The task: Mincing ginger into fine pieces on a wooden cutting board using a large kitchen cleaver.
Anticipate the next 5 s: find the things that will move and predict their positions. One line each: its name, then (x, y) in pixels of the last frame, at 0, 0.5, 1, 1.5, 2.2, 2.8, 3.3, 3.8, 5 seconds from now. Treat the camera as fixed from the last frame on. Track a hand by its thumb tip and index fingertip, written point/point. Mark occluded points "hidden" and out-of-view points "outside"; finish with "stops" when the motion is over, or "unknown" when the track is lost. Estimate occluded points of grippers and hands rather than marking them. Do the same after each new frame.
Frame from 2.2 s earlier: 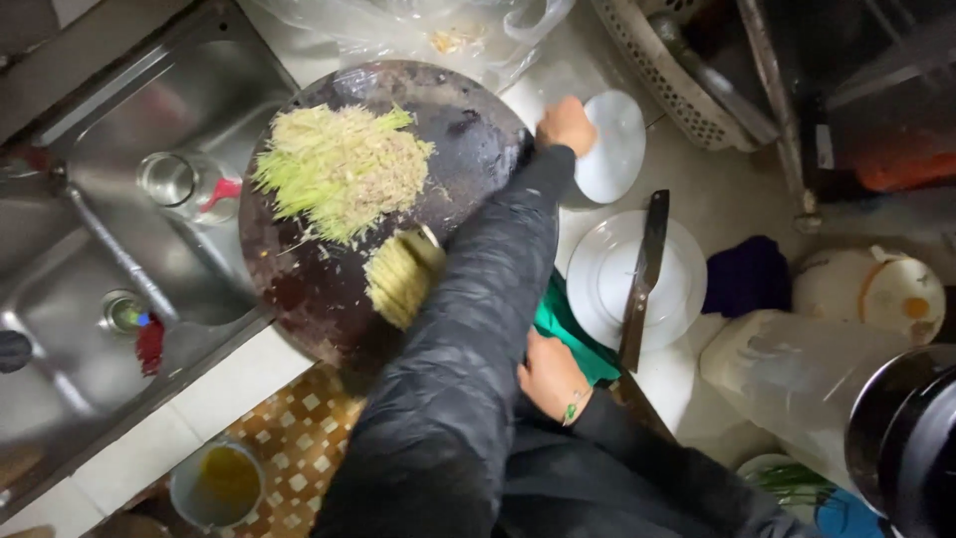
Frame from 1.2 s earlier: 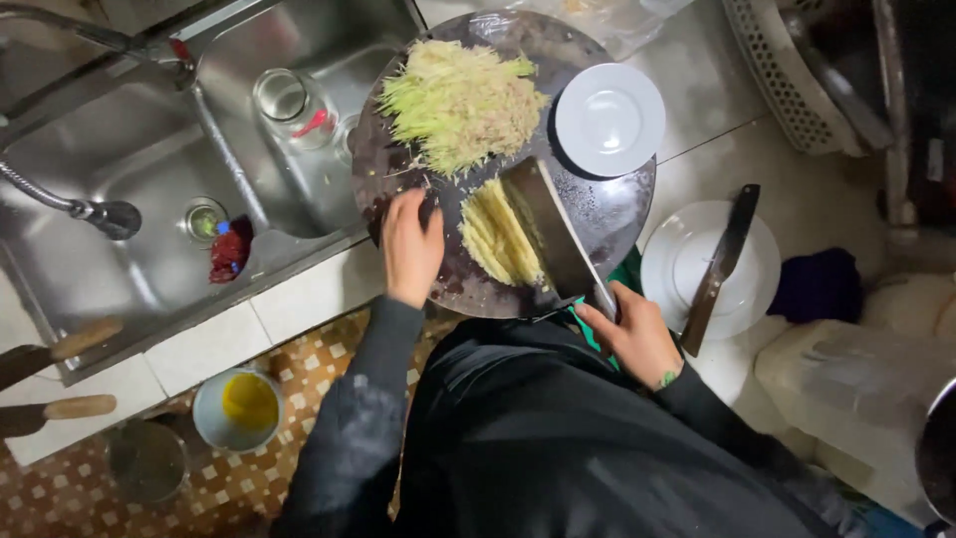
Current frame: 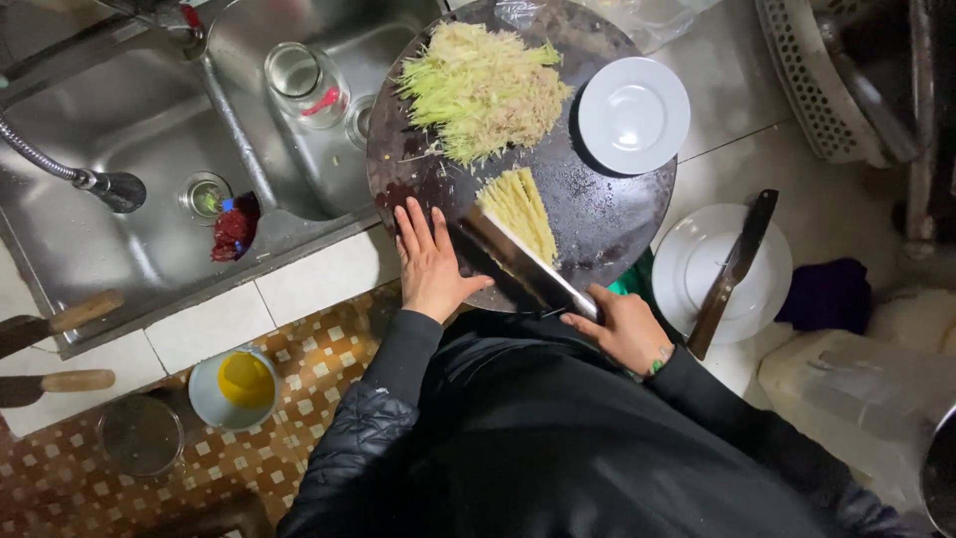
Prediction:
large steel cleaver: (517, 263) (542, 227) (566, 209) (570, 207) (561, 207) (539, 226) (538, 255) (535, 232) (557, 215)
left hand: (489, 287)/(434, 211) (491, 287)/(434, 211) (490, 288)/(434, 211) (490, 288)/(434, 211) (489, 288)/(434, 211) (490, 287)/(434, 209) (471, 281)/(430, 211) (460, 278)/(430, 212) (475, 296)/(429, 211)
right hand: (563, 316)/(588, 308) (576, 294)/(596, 291) (582, 286)/(607, 295) (589, 282)/(611, 297) (589, 279)/(614, 293) (582, 290)/(607, 290) (595, 304)/(615, 292) (586, 282)/(606, 269) (586, 291)/(608, 303)

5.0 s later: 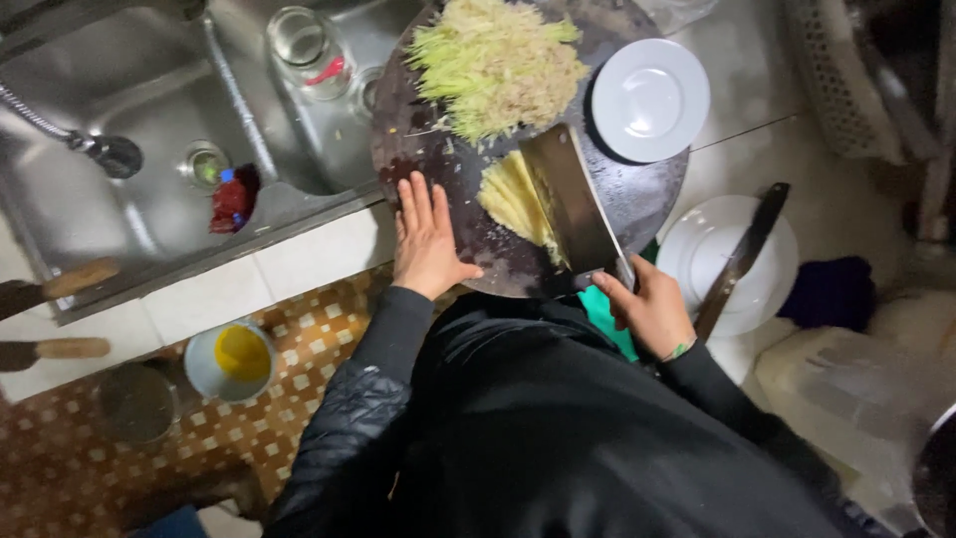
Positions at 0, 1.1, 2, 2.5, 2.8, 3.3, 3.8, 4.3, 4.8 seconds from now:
large steel cleaver: (569, 200) (572, 204) (545, 220) (531, 238) (541, 221) (567, 204) (567, 199) (558, 205) (538, 219)
right hand: (595, 279)/(616, 292) (585, 281)/(607, 295) (574, 294)/(598, 279) (577, 311)/(600, 296) (585, 293)/(607, 278) (592, 277)/(620, 279) (600, 269)/(628, 280) (588, 278)/(614, 284) (584, 276)/(608, 263)

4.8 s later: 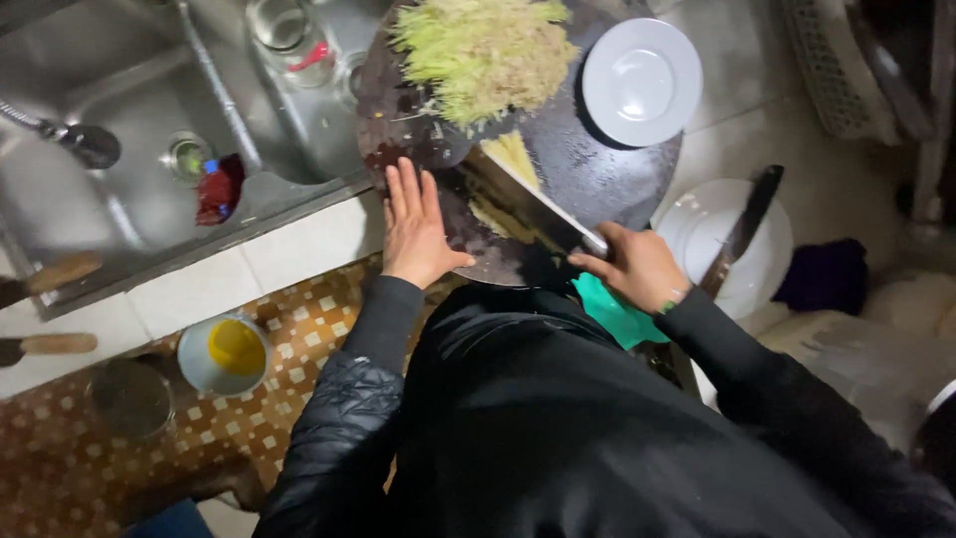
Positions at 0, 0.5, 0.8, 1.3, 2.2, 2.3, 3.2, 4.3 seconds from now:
large steel cleaver: (526, 203) (545, 172) (542, 173) (555, 182) (586, 190) (589, 198) (607, 193) (624, 279)
left hand: (469, 265)/(424, 173) (470, 266)/(424, 174) (468, 264)/(423, 174) (469, 265)/(425, 174) (589, 324)/(593, 250) (587, 317)/(593, 247) (516, 239)/(590, 262) (531, 209)/(493, 157)
right hand: (574, 260)/(598, 246) (582, 251)/(609, 246) (580, 250)/(609, 256) (573, 262)/(598, 272) (604, 271)/(613, 274) (608, 282)/(616, 282) (622, 280)/(628, 280) (614, 354)/(618, 353)

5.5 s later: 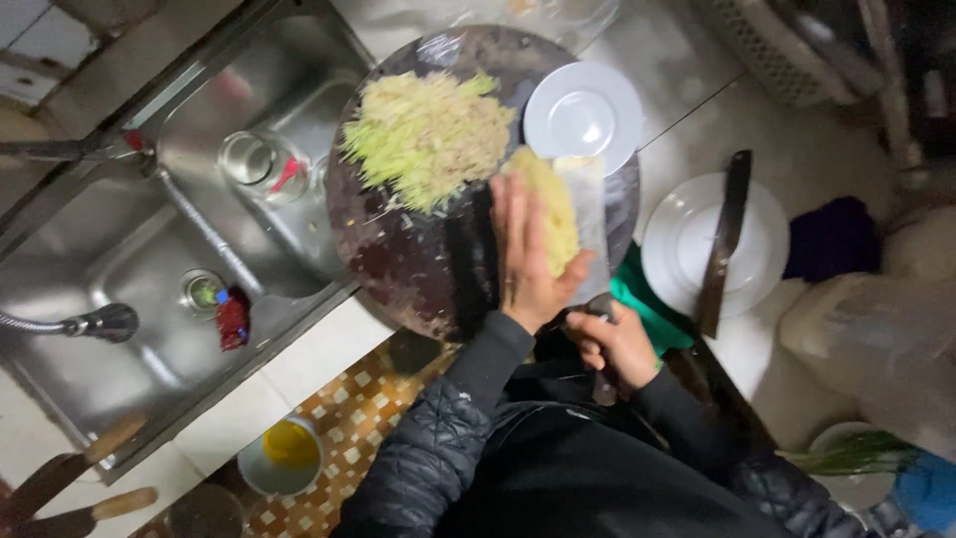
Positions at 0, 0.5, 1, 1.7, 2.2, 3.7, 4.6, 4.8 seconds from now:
large steel cleaver: (580, 227) (642, 169) (682, 208) (622, 152) (665, 96) (635, 259) (514, 315) (555, 278)
pile of yellow minced ginger: (547, 209) (576, 107) (579, 109) stops
left hand: (593, 253)/(538, 195) (670, 139)/(680, 115) (633, 126)/(630, 83) (522, 108)/(576, 98) (624, 179)/(611, 170) (486, 294)/(473, 268) (528, 334)/(469, 302) (590, 355)/(545, 291)
right hand: (570, 316)/(579, 324) (631, 227)/(643, 230) (691, 301)/(720, 308) (669, 245)/(683, 247) (671, 204)/(687, 210) (654, 339)/(668, 345) (568, 368)/(576, 363) (600, 350)/(607, 347)

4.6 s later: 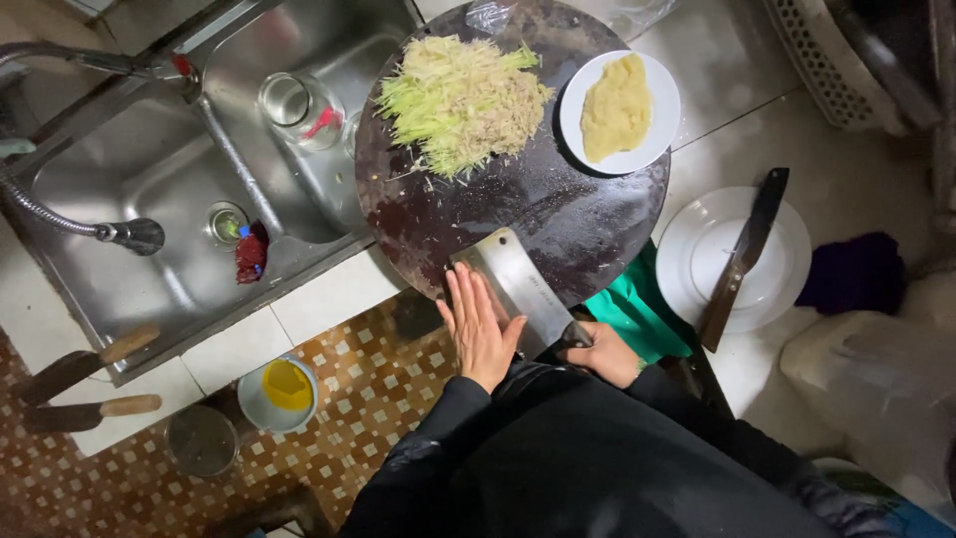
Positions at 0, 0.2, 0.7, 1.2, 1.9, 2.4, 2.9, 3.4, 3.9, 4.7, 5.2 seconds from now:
small white plate: (620, 112) (620, 112) (620, 112) (620, 112) (663, 111) (721, 128) (735, 129) stops
large steel cleaver: (514, 291) (558, 261) (686, 231) (675, 262) (742, 269) (817, 264) (844, 203) (858, 199) (842, 201) stops
pile of yellow minced ginger: (615, 108) (615, 108) (615, 108) (615, 108) (663, 105) (722, 123) (733, 125) stops
long narrow knife with wooden handle: (744, 259) (744, 259) (744, 259) (744, 259) (744, 259) (744, 259) (744, 259) (744, 259) (710, 305) (596, 241) (563, 245)
bunch of shredded lemongrass: (487, 115) (487, 115) (487, 115) (487, 115) (487, 115) (487, 115) (487, 115) (487, 115) (489, 131) (502, 187) (501, 199)
left hand: (525, 314)/(473, 272) (581, 342)/(548, 273) (638, 142)/(633, 86) (644, 147)/(631, 89) (618, 116)/(614, 100) (683, 116)/(680, 107) (675, 244)/(682, 228) (541, 192)/(543, 175) (502, 172)/(486, 125) (519, 216)/(500, 157) (502, 173)/(509, 159)
right hand: (559, 354)/(568, 351) (593, 341)/(600, 339) (688, 323)/(700, 333) (690, 347)/(699, 353) (711, 352)/(720, 365) (764, 332)/(775, 344) (800, 269)/(810, 276) (799, 279)/(801, 282) (689, 315)/(711, 286) (606, 281)/(611, 243) (592, 301)/(595, 270)

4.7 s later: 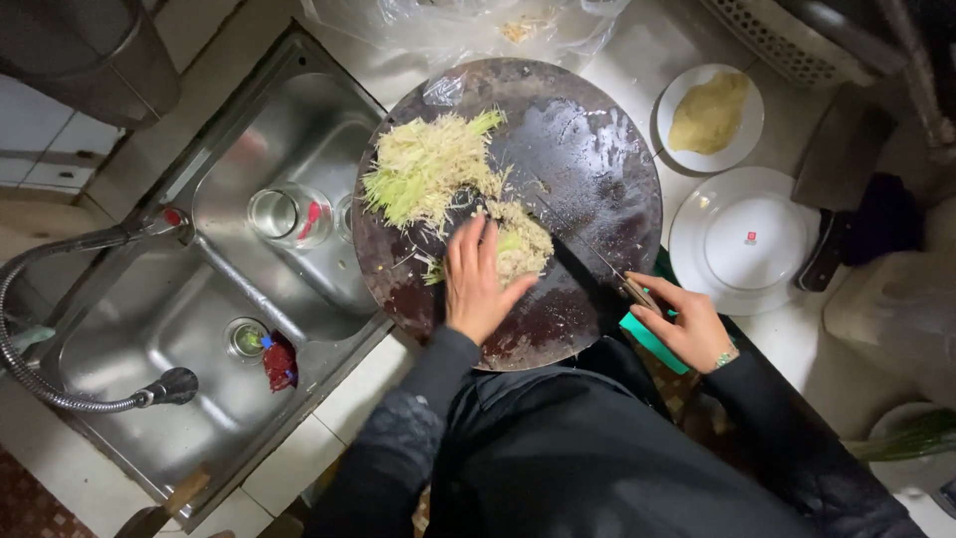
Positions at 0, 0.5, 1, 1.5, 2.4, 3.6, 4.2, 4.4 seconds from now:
long narrow knife with wooden handle: (609, 269) (579, 280) (577, 290) (559, 295) (566, 311) (554, 293) (533, 267) (543, 274)
left hand: (528, 268)/(495, 220) (499, 230)/(501, 214) (520, 272)/(504, 238) (527, 290)/(516, 269) (517, 270)/(517, 264) (516, 274)/(513, 269) stops
right hand: (633, 308)/(626, 270) (624, 329)/(618, 297) (604, 334)/(598, 299) (598, 354)/(594, 321) (595, 360)/(606, 350) (588, 338)/(596, 325) (568, 317)/(580, 305) (579, 316)/(593, 309)

